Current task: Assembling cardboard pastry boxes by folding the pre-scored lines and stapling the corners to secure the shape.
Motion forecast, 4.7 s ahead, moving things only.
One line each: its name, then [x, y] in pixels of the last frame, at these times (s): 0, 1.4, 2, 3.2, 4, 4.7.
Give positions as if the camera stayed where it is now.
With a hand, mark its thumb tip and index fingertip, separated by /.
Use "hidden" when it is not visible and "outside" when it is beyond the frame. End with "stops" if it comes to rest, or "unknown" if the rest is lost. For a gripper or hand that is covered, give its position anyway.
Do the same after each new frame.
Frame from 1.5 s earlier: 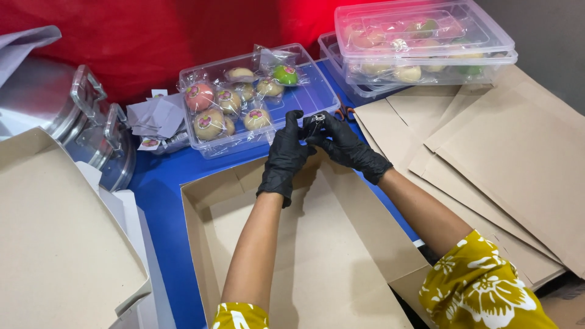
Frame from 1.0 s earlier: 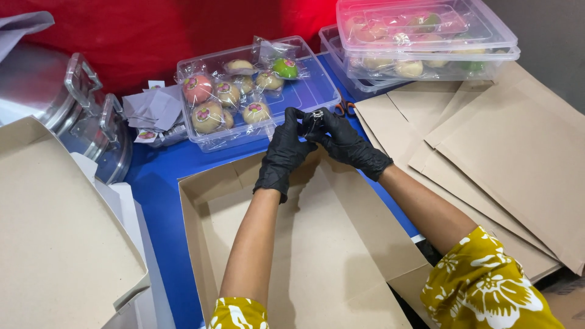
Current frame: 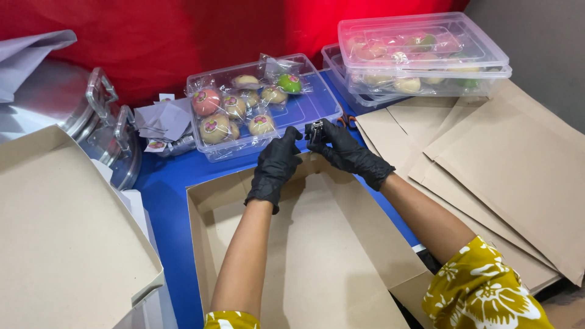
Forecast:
cardboard pastry box: [309, 265] [275, 252] [340, 240] [315, 279] [300, 265] [312, 272]
small metal stapler: [316, 131] [446, 105] [397, 141] [381, 160] [413, 189] [368, 159]
left hand: [298, 160]/[300, 138] [247, 132]/[252, 117] [257, 139]/[259, 124] [308, 163]/[308, 144] [242, 153]/[243, 144] [297, 162]/[305, 145]
right hand: [305, 144]/[310, 139] [425, 120]/[423, 117] [396, 163]/[386, 142] [376, 177]/[380, 164] [420, 207]/[408, 197] [356, 169]/[360, 153]

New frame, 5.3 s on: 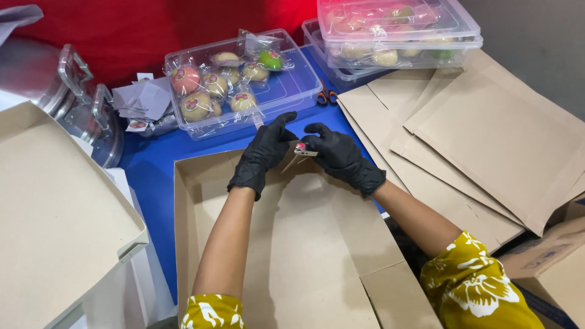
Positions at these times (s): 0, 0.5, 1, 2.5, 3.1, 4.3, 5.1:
cardboard pastry box: [297, 256] [300, 254] [295, 256] [211, 129] [207, 127] [207, 118] [200, 115]
small metal stapler: [306, 150] [298, 132] [286, 143] [291, 151] [329, 96] [285, 80] [303, 61]
left hand: [287, 145]/[296, 117] [271, 132]/[269, 120] [280, 153]/[273, 132] [282, 143]/[268, 138] [275, 119]/[265, 120] [268, 84]/[267, 81] [265, 90]/[262, 89]
right hand: [314, 151]/[305, 139] [295, 134]/[300, 130] [294, 146]/[294, 138] [290, 150]/[292, 138] [306, 97]/[307, 91] [294, 89]/[283, 79] [300, 88]/[319, 85]

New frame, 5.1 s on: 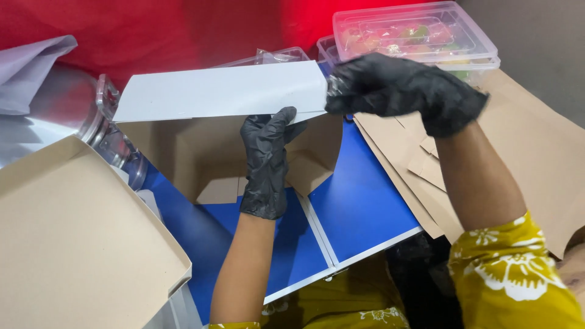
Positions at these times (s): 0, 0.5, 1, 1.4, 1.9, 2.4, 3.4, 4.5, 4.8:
cardboard pastry box: [230, 135] [235, 132] [251, 134] [279, 140] [327, 230] [318, 244] [314, 252] stops
small metal stapler: [335, 87] [467, 233] [396, 134] [370, 77] [351, 100] [333, 136] [329, 144] [351, 130] [344, 137]
left hand: [293, 110]/[290, 109] [296, 89]/[287, 79] [320, 96]/[303, 97] [303, 123]/[289, 113] [289, 133]/[279, 135] [288, 149]/[286, 152] [309, 151]/[309, 146] stops
right hand: [332, 112]/[350, 109] [460, 246]/[469, 246] [364, 135]/[387, 96] [362, 72]/[367, 68] [347, 119]/[348, 109] [326, 143]/[329, 134] [325, 149]/[331, 144] [329, 146]/[337, 146] [331, 142]/[339, 141]

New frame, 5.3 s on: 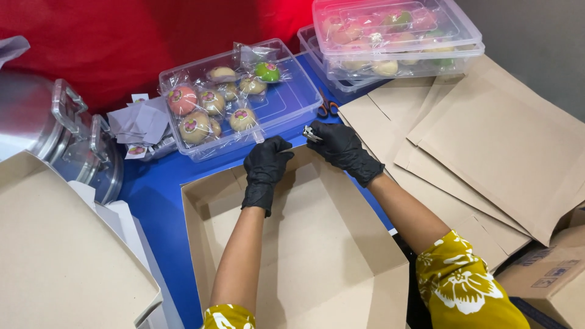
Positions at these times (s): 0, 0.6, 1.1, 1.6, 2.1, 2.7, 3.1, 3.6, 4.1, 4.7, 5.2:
small metal stapler: [313, 135] [312, 134] [341, 143] [339, 129] [327, 128] [308, 127] [302, 130] [304, 130] [306, 129] [307, 130] [315, 114]
left hand: [291, 153]/[289, 146] [291, 148]/[291, 145] [291, 147]/[291, 146] [291, 146]/[289, 146] [290, 147]/[290, 148] [291, 148]/[291, 150] [290, 148]/[291, 150] [296, 154]/[291, 141] [307, 150]/[296, 141] [304, 146]/[297, 141] [288, 149]/[293, 138]
right hand: [307, 143]/[312, 135] [305, 141]/[311, 134] [347, 125]/[337, 124] [351, 114]/[338, 112] [329, 124]/[318, 120] [292, 143]/[296, 127] [290, 145]/[294, 135] [289, 144]/[296, 137] [292, 143]/[301, 137] [294, 141]/[302, 138] [301, 123]/[307, 116]

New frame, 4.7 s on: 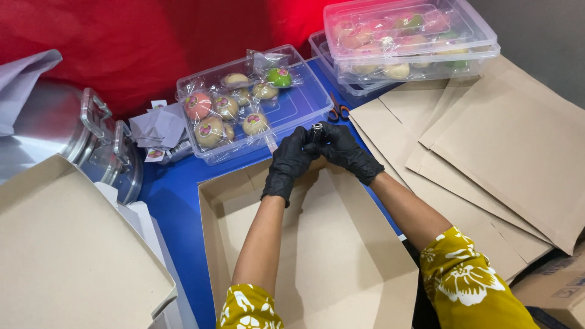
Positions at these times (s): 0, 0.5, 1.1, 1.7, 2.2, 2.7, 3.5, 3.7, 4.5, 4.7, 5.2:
cardboard pastry box: [306, 256] [303, 250] [283, 231] [308, 230] [310, 236] [300, 246] [320, 244] [329, 247] [329, 245] [334, 247] [321, 236]
small metal stapler: [317, 133] [324, 117] [387, 130] [367, 150] [344, 151] [355, 154] [293, 143] [295, 145] [278, 164] [283, 168] [259, 162]
left hand: [314, 149]/[307, 144] [298, 151]/[303, 140] [269, 127]/[274, 113] [219, 167]/[216, 165] [268, 142]/[267, 133] [309, 152]/[310, 146] [279, 150]/[276, 146] [277, 157]/[272, 153] [263, 163]/[261, 155] [266, 168]/[265, 161] [245, 168]/[240, 163]
right hand: [304, 144]/[312, 140] [310, 126]/[317, 119] [376, 133]/[376, 136] [358, 171]/[361, 156] [343, 170]/[341, 149] [345, 166]/[354, 155] [296, 152]/[288, 135] [297, 154]/[290, 138] [284, 167]/[279, 156] [288, 170]/[283, 160] [268, 165]/[263, 158]

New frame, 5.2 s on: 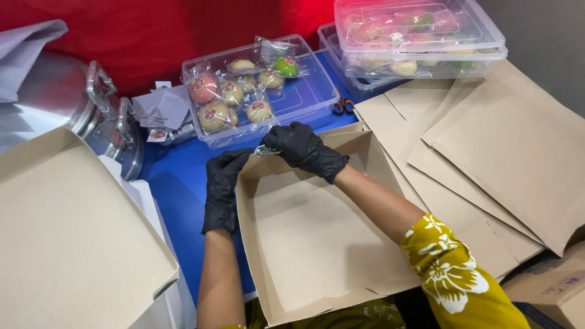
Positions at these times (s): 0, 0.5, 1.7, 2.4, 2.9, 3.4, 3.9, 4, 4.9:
cardboard pastry box: [324, 227] [320, 229] [327, 228] [332, 227] [329, 225] [331, 228] [333, 231] [332, 228] [338, 230]
small metal stapler: [267, 150] [278, 170] [273, 174] [282, 156] [279, 159] [280, 165] [285, 187] [287, 178] [281, 158]
left hand: [254, 154]/[249, 149] [254, 153]/[249, 150] [252, 152]/[245, 153] [253, 153]/[247, 155] [253, 162]/[250, 156] [259, 163]/[256, 162] [263, 167]/[258, 167] [262, 167]/[258, 167] [269, 161]/[270, 161]
right hand: [275, 153]/[271, 146] [278, 158]/[273, 154] [274, 161]/[260, 153] [284, 159]/[278, 145] [276, 155]/[284, 152] [286, 165]/[284, 153] [292, 190]/[280, 182] [294, 182]/[285, 172] [285, 161]/[286, 152]

